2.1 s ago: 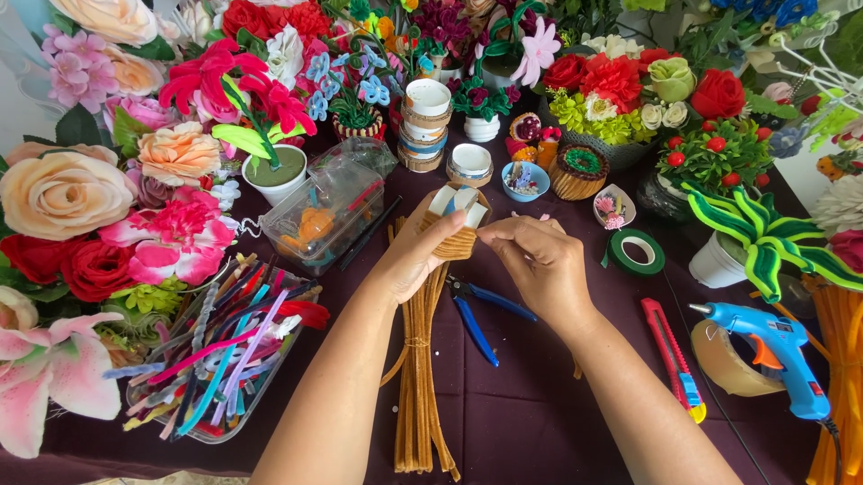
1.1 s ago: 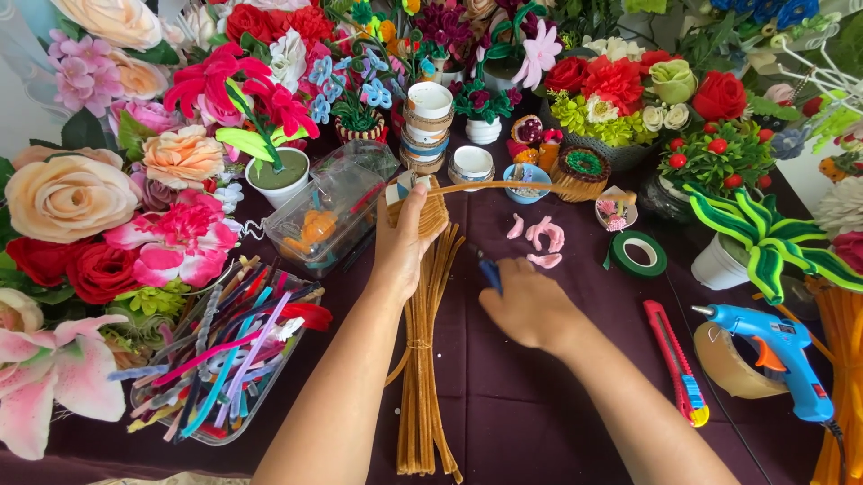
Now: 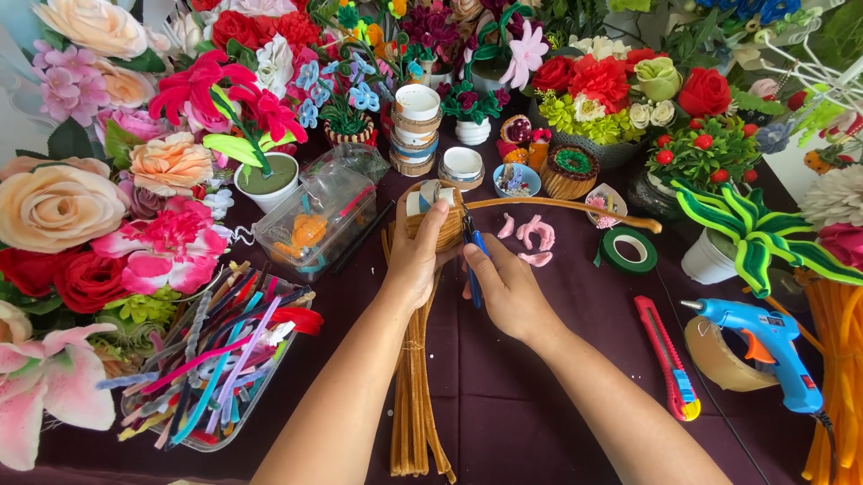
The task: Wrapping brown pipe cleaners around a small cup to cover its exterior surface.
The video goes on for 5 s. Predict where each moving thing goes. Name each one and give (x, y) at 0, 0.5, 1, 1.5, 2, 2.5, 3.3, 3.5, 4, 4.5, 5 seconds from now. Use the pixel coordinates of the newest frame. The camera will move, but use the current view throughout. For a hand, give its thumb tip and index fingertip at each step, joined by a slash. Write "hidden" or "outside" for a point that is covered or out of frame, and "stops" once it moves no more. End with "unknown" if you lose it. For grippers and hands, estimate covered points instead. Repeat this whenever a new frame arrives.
small cup wrapped in brown pipe cleaners: (433, 212) (434, 214) (398, 202) (447, 216) (461, 224) (461, 217) (463, 220) (458, 216) (443, 214) (453, 214) (452, 214)
blue-handled wire cutters: (473, 251) (474, 251) (459, 278) (463, 312) stops
brown pipe cleaner: (566, 203) (566, 179) (508, 276) (508, 276) (508, 276) (508, 276) (508, 276) (508, 276) (501, 243) (470, 222) (466, 232)
left hand: (446, 202)/(424, 182) (447, 203)/(425, 185) (398, 184)/(385, 179) (462, 210)/(453, 186) (478, 226)/(464, 190) (488, 230)/(457, 182) (492, 240)/(463, 183) (486, 231)/(459, 178) (434, 204)/(448, 208) (481, 236)/(453, 186) (479, 230)/(453, 184)
right hand: (468, 248)/(461, 273) (469, 246)/(463, 273) (449, 297)/(473, 271) (492, 227)/(486, 217) (489, 231)/(482, 232) (489, 227)/(483, 229) (476, 233)/(474, 234) (495, 227)/(491, 223) (512, 250)/(517, 256) (497, 232)/(487, 227) (486, 239)/(479, 235)

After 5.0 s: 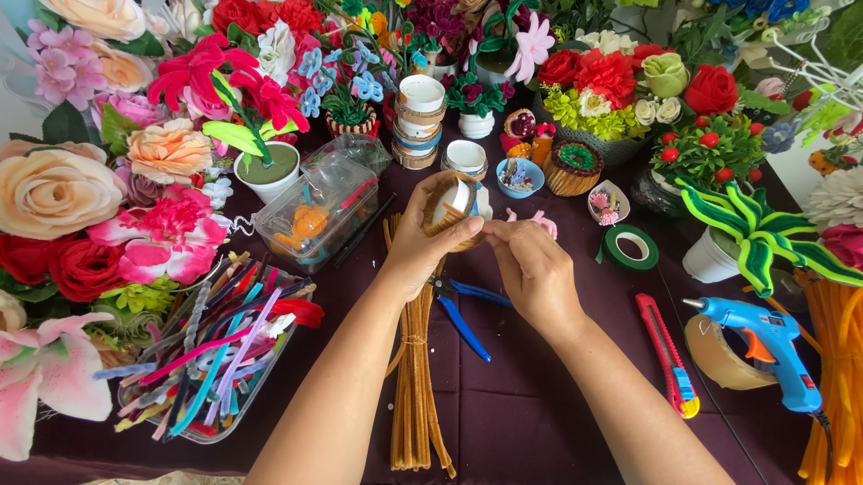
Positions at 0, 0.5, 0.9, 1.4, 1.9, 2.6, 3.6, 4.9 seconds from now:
small cup wrapped in brown pipe cleaners: (456, 207) (457, 211) (468, 233) (472, 242) (477, 247) (457, 211) (436, 210) (436, 204)
blue-handled wire cutters: (464, 304) (464, 304) (464, 304) (464, 304) (464, 304) (464, 304) (464, 304) (479, 245)
brown pipe cleaner: (476, 225) (477, 227) (512, 285) (518, 302) (513, 321) (481, 232) (483, 205) (495, 190)
left hand: (483, 225)/(457, 177) (480, 223)/(461, 183) (496, 252)/(487, 203) (505, 265)/(498, 206) (503, 289)/(492, 211) (473, 216)/(462, 183) (455, 203)/(444, 182) (454, 196)/(428, 172)
right hand: (490, 233)/(483, 229) (487, 234)/(481, 234) (507, 233)/(496, 225) (495, 246)/(482, 232) (495, 266)/(497, 267) (484, 239)/(479, 235) (479, 253)/(489, 252) (474, 243)/(466, 262)

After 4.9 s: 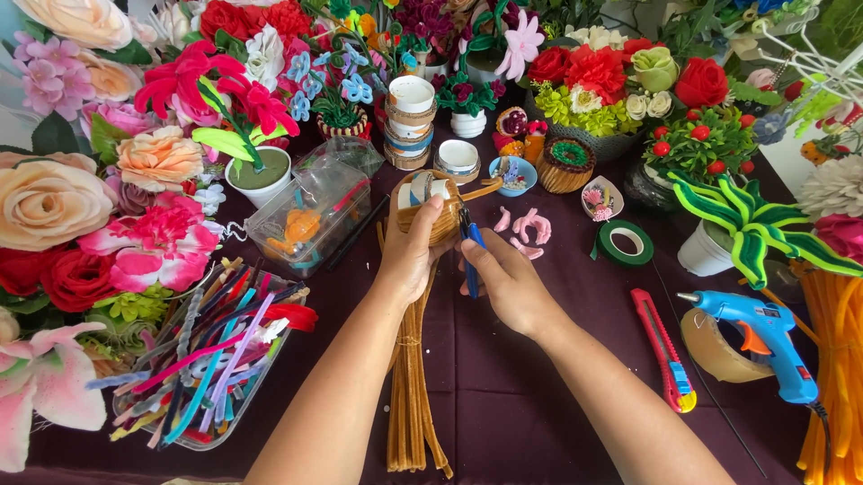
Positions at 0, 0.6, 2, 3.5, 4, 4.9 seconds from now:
small cup wrapped in brown pipe cleaners: (427, 205) (428, 206) (406, 195) (456, 213) (459, 213) (439, 210)
blue-handled wire cutters: (471, 245) (471, 246) (446, 296) (462, 309) stops
brown pipe cleaner: (485, 190) (489, 187) (488, 259) (488, 259) (488, 259) (472, 254)
left hand: (445, 196)/(420, 173) (445, 197)/(419, 172) (410, 185)/(405, 176) (482, 222)/(457, 177) (485, 228)/(453, 173) (412, 187)/(444, 185)
right hand: (467, 243)/(460, 262) (462, 241)/(460, 273) (439, 330)/(466, 284) (475, 225)/(472, 224) (475, 227)/(478, 225) (471, 264)/(476, 251)

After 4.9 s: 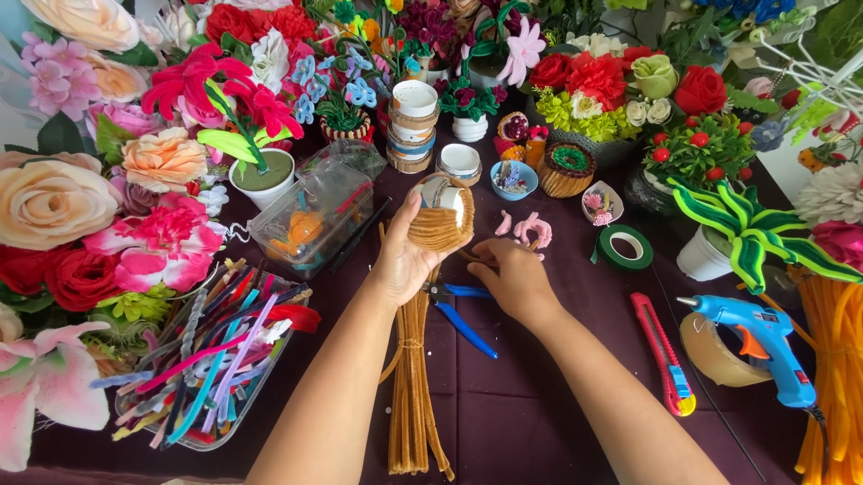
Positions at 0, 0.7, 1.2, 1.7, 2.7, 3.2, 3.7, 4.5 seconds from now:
small cup wrapped in brown pipe cleaners: (441, 213) (449, 216) (454, 220) (458, 222) (470, 249) (473, 261) (474, 263) (469, 259)
brown pipe cleaner: (472, 257) (496, 205) (471, 231) (481, 236) (500, 285) (499, 301) (519, 307) (503, 302)
left hand: (415, 190)/(446, 188) (486, 243)/(456, 186) (493, 248)/(466, 190) (487, 236)/(466, 190) (500, 271)/(492, 218) (508, 288)/(499, 222) (509, 294)/(503, 229) (495, 297)/(488, 225)
right hand: (471, 267)/(476, 254) (513, 216)/(504, 221) (486, 234)/(477, 238) (484, 239)/(488, 226) (489, 247)/(488, 235) (486, 267)/(479, 245) (488, 275)/(480, 252) (481, 279)/(483, 274)

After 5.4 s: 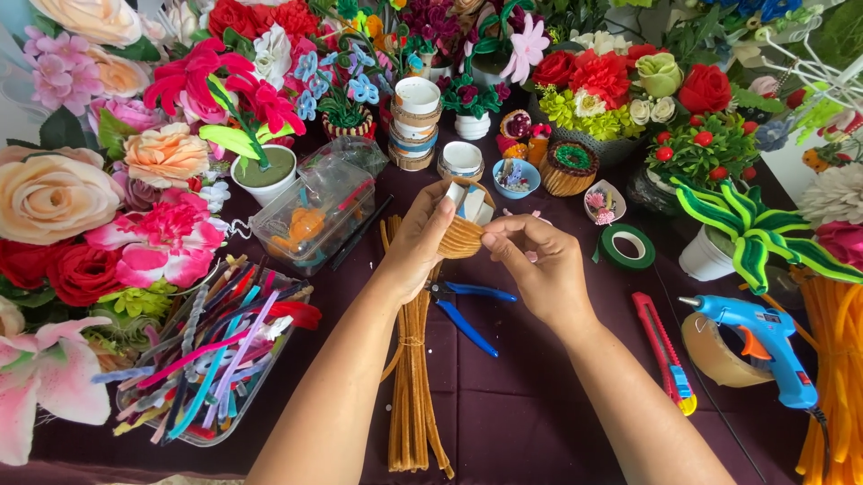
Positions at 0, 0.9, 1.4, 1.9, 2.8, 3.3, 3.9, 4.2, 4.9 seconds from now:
small cup wrapped in brown pipe cleaners: (462, 218) (422, 203) (406, 196) (425, 204) (429, 205) (411, 198) (458, 220) (462, 220) (463, 215)
blue-handled wire cutters: (467, 306) (467, 306) (475, 251) (471, 248) (473, 250) (459, 290) (472, 299) stops
brown pipe cleaner: (479, 230) (467, 205) (451, 186) (475, 197) (489, 207) (490, 236) stops
left hand: (450, 204)/(461, 189) (438, 187)/(429, 177) (416, 177)/(405, 172) (443, 193)/(416, 173) (448, 195)/(420, 174) (413, 184)/(403, 176) (478, 225)/(463, 187) (486, 230)/(465, 186) (495, 235)/(458, 174)
right hand: (486, 238)/(482, 229) (454, 313)/(476, 267) (478, 279)/(476, 251) (465, 259)/(450, 249) (459, 251)/(454, 274) (448, 317)/(478, 279) (493, 233)/(484, 237) (491, 229)/(490, 235) (488, 235)/(487, 233)

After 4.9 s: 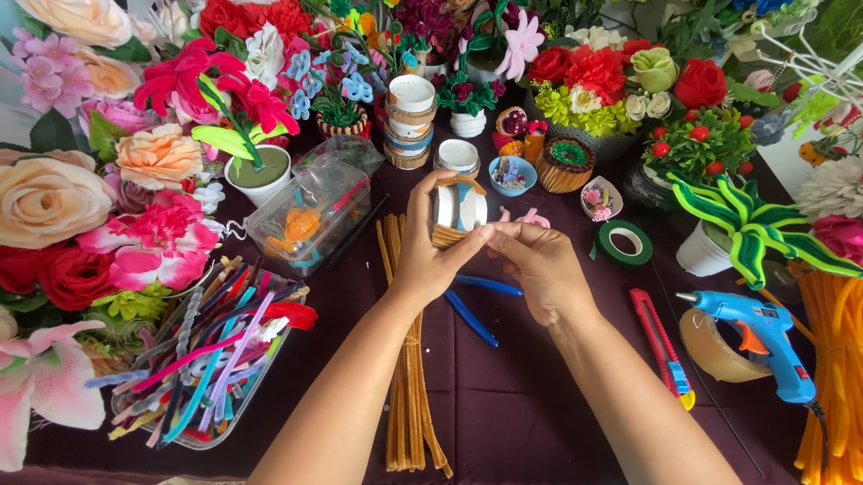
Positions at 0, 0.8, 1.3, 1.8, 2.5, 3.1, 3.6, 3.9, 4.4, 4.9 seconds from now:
brown pipe cleaner: (486, 234) (486, 234) (480, 245) (481, 221) (487, 239) (468, 228) (466, 229) (469, 234) (474, 228) hidden
left hand: (491, 232)/(453, 172) (479, 221)/(458, 179) (440, 200)/(451, 171) (486, 232)/(463, 187) (472, 223)/(455, 178) (479, 227)/(459, 178) (483, 228)/(459, 181) (480, 223)/(458, 184) (469, 214)/(455, 188) (483, 218)/(450, 173)
right hand: (484, 233)/(483, 230) (504, 222)/(497, 213) (496, 242)/(498, 238) (492, 229)/(489, 219) (495, 222)/(486, 238) (483, 236)/(486, 237) (490, 231)/(478, 234) (488, 234)/(478, 235) (481, 231)/(479, 224) (489, 226)/(490, 227)

